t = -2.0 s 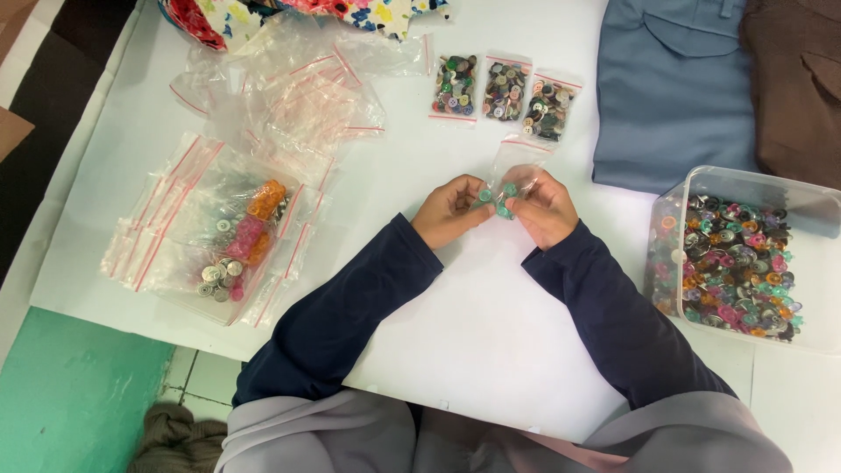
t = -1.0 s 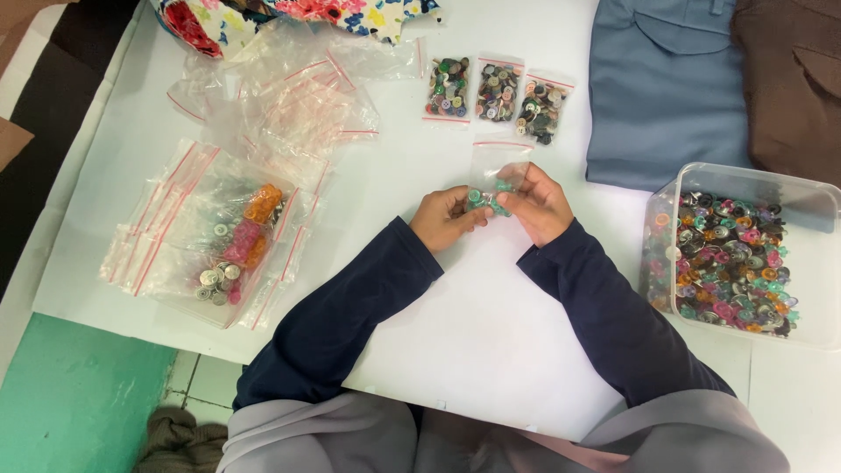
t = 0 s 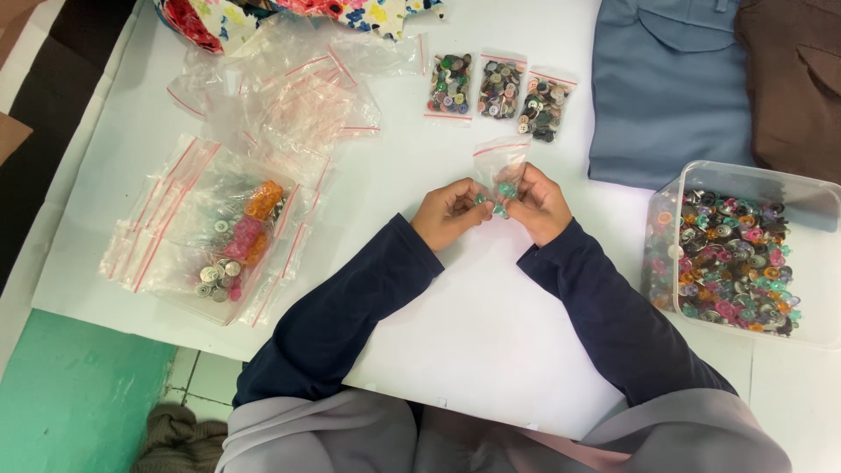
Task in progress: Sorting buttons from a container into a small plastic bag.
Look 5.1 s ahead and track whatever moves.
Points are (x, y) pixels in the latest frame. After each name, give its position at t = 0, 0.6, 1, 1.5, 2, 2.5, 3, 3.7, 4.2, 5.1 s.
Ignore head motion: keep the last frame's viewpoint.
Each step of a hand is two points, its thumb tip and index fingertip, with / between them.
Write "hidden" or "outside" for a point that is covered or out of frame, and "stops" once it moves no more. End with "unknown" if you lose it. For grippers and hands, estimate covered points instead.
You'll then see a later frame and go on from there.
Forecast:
small zip bag of teal buttons: (499, 180) (508, 184) (499, 175) (493, 186) (496, 182) (480, 186) (483, 183) (487, 181) (481, 176) (473, 179)
left hand: (491, 208)/(486, 206) (491, 204)/(485, 199) (489, 200)/(484, 196) (494, 200)/(489, 190) (486, 190)/(487, 184) (490, 212)/(487, 198) (495, 215)/(489, 197) (486, 203)/(488, 195) (480, 199)/(483, 189) (483, 201)/(481, 196)
right hand: (503, 203)/(499, 182) (502, 207)/(504, 179) (510, 187)/(507, 173) (499, 188)/(507, 190) (505, 188)/(504, 174) (501, 201)/(499, 178) (503, 198)/(501, 179) (499, 199)/(502, 176) (499, 206)/(501, 169) (489, 211)/(490, 188)

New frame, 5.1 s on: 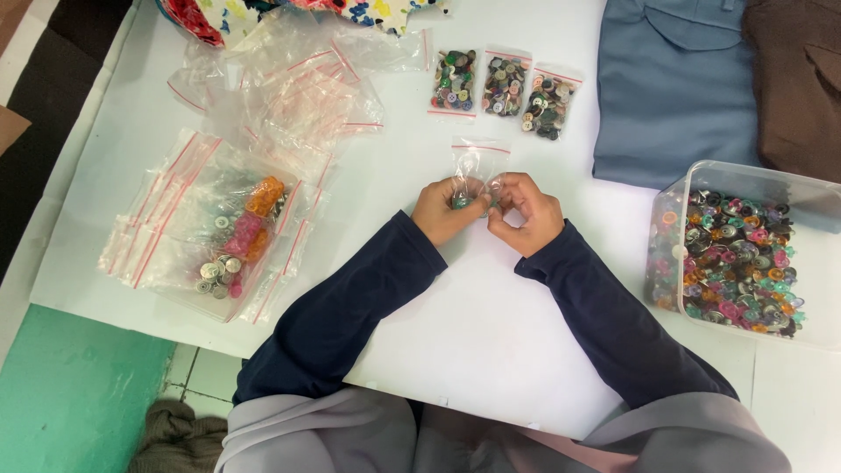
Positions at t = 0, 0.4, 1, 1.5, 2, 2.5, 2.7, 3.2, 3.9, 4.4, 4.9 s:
small zip bag of teal buttons: (477, 177) (468, 170) (468, 178) (464, 181) (480, 182) (485, 180) (485, 180) (502, 175) (517, 187) (521, 186) (509, 190)
left hand: (487, 200)/(484, 194) (483, 193)/(482, 190) (482, 190)/(482, 186) (485, 202)/(486, 197) (494, 199)/(488, 189) (491, 199)/(485, 199) (488, 201)/(481, 200) (491, 217)/(487, 195) (491, 212)/(489, 198) (487, 214)/(486, 199) (481, 201)/(480, 197)
right hand: (493, 210)/(495, 187) (490, 202)/(500, 178) (486, 205)/(496, 191) (484, 210)/(491, 202) (505, 192)/(501, 188) (496, 197)/(499, 201) (495, 196)/(496, 198) (510, 181)/(508, 176) (492, 194)/(491, 192) (495, 193)/(495, 186) (488, 213)/(491, 189)

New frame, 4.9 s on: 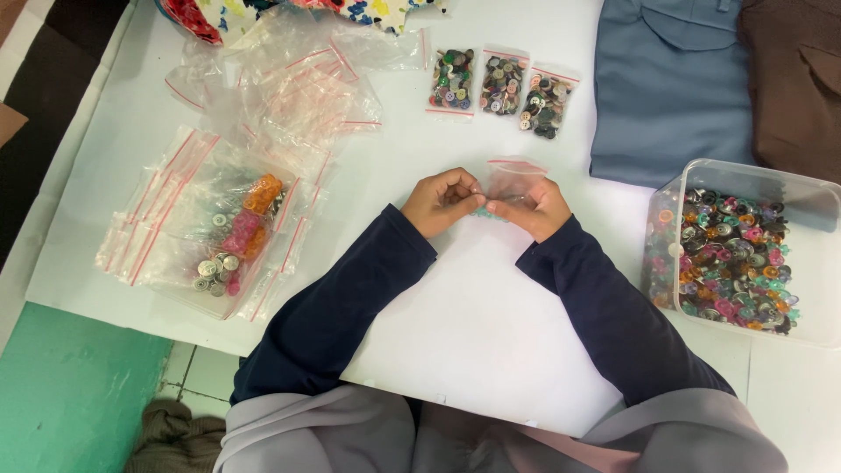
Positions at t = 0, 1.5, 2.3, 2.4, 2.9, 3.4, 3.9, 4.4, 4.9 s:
small zip bag of teal buttons: (509, 189) (480, 229) (485, 236) (483, 236) (477, 224) (432, 245) (222, 171) (233, 187) (235, 196)
left hand: (480, 200)/(479, 196) (473, 199)/(467, 201) (482, 199)/(480, 198) (480, 199)/(479, 199) (467, 193)/(456, 199) (424, 250)/(405, 223) (161, 229)/(134, 233) (222, 230)/(220, 198) (241, 227)/(241, 235)
right hand: (487, 211)/(490, 188) (498, 192)/(503, 207) (491, 198)/(497, 206) (491, 197)/(495, 205) (492, 193)/(493, 201) (447, 243)/(435, 235) (218, 170)/(210, 163) (241, 168)/(217, 139) (249, 209)/(248, 210)

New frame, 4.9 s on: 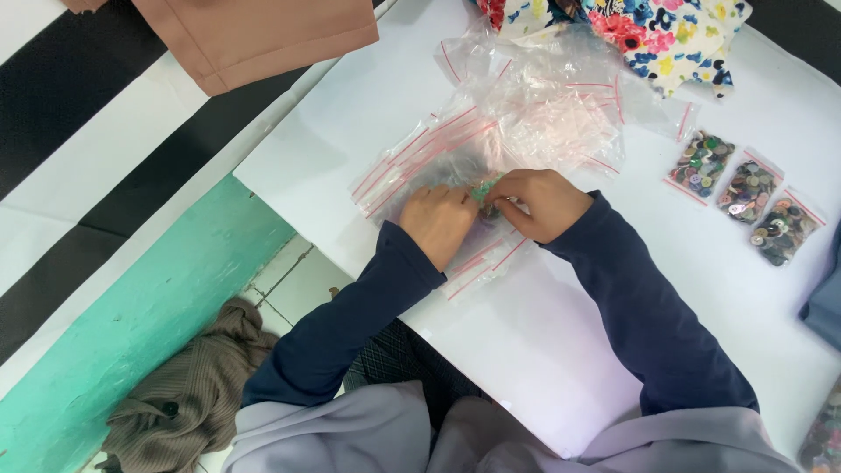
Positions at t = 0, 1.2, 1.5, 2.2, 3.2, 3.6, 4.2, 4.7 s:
left hand: (461, 208)/(460, 215) (548, 273)/(550, 249) (588, 317)/(578, 302) (837, 444)/outside (809, 449)/outside outside outside outside
right hand: (493, 202)/(487, 200) (560, 251)/(559, 236) (612, 309)/(617, 286) outside (824, 462)/outside outside outside outside

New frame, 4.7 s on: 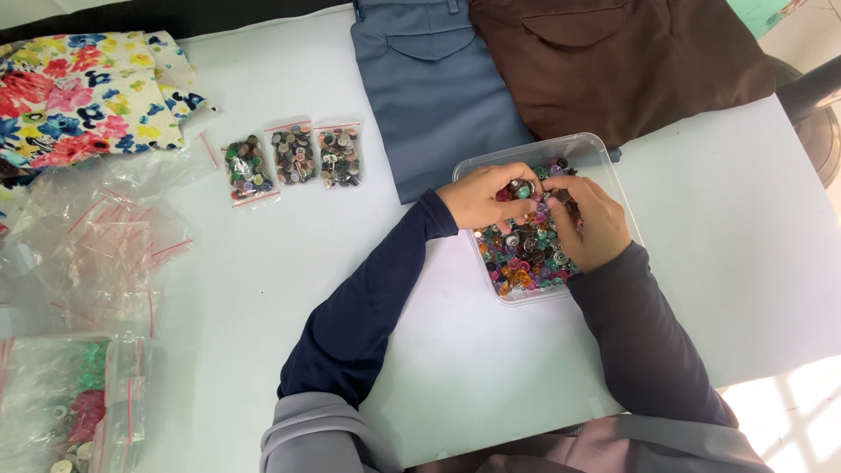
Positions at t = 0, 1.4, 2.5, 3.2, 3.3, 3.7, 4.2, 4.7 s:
left hand: (534, 205)/(540, 190) (512, 206)/(515, 178) (526, 203)/(525, 184) (510, 232)/(517, 208) (511, 227)/(517, 209) (511, 218)/(520, 196) (508, 219)/(516, 210) (519, 216)/(525, 207)
right hand: (554, 196)/(545, 185) (514, 286)/(510, 229) (543, 209)/(540, 195) (549, 230)/(543, 215) (550, 231)/(547, 214) (545, 237)/(540, 213) (541, 235)/(535, 218) (548, 217)/(548, 209)

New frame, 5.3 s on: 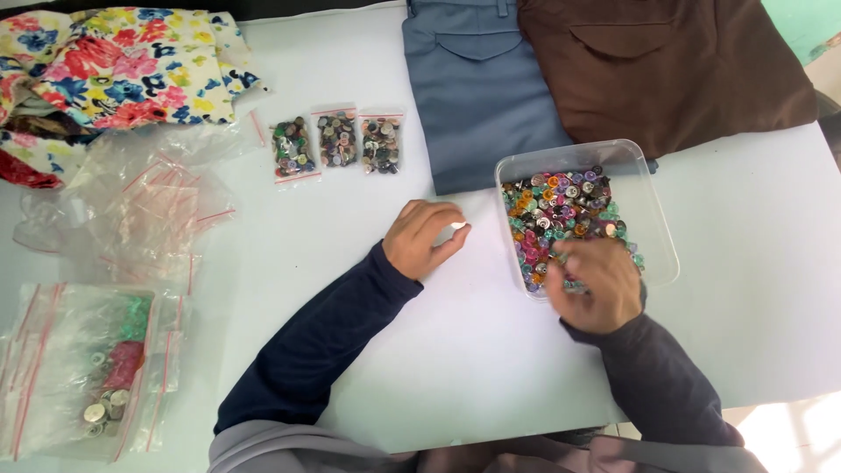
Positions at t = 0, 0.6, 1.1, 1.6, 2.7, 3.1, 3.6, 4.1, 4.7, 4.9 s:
shiny silver button: (457, 226) (409, 242) (404, 247) (405, 246) (423, 237) stops
shiny silver button: (559, 258) (430, 247) (438, 241) stops
shiny silver button: hidden hidden hidden hidden hidden hidden hidden hidden (467, 189) (399, 231)
shiny silver button: hidden hidden hidden hidden hidden hidden (571, 209) (569, 203) (598, 206) hidden
left hand: (465, 225)/(463, 218) (418, 247)/(410, 241) (414, 251)/(414, 239) (414, 253)/(416, 234) (532, 210)/(535, 206) (529, 208)/(526, 216) (545, 210)/(544, 201) (543, 216)/(551, 192) (477, 191)/(472, 180) (406, 229)/(399, 226)
right hand: (546, 264)/(562, 262) (429, 250)/(432, 243) (436, 248)/(439, 236) (436, 249)/(441, 234) (542, 235)/(543, 215) (546, 232)/(551, 227) (569, 218)/(568, 203) (567, 215)/(570, 196) (600, 205)/(597, 200) (499, 283)/(497, 294)

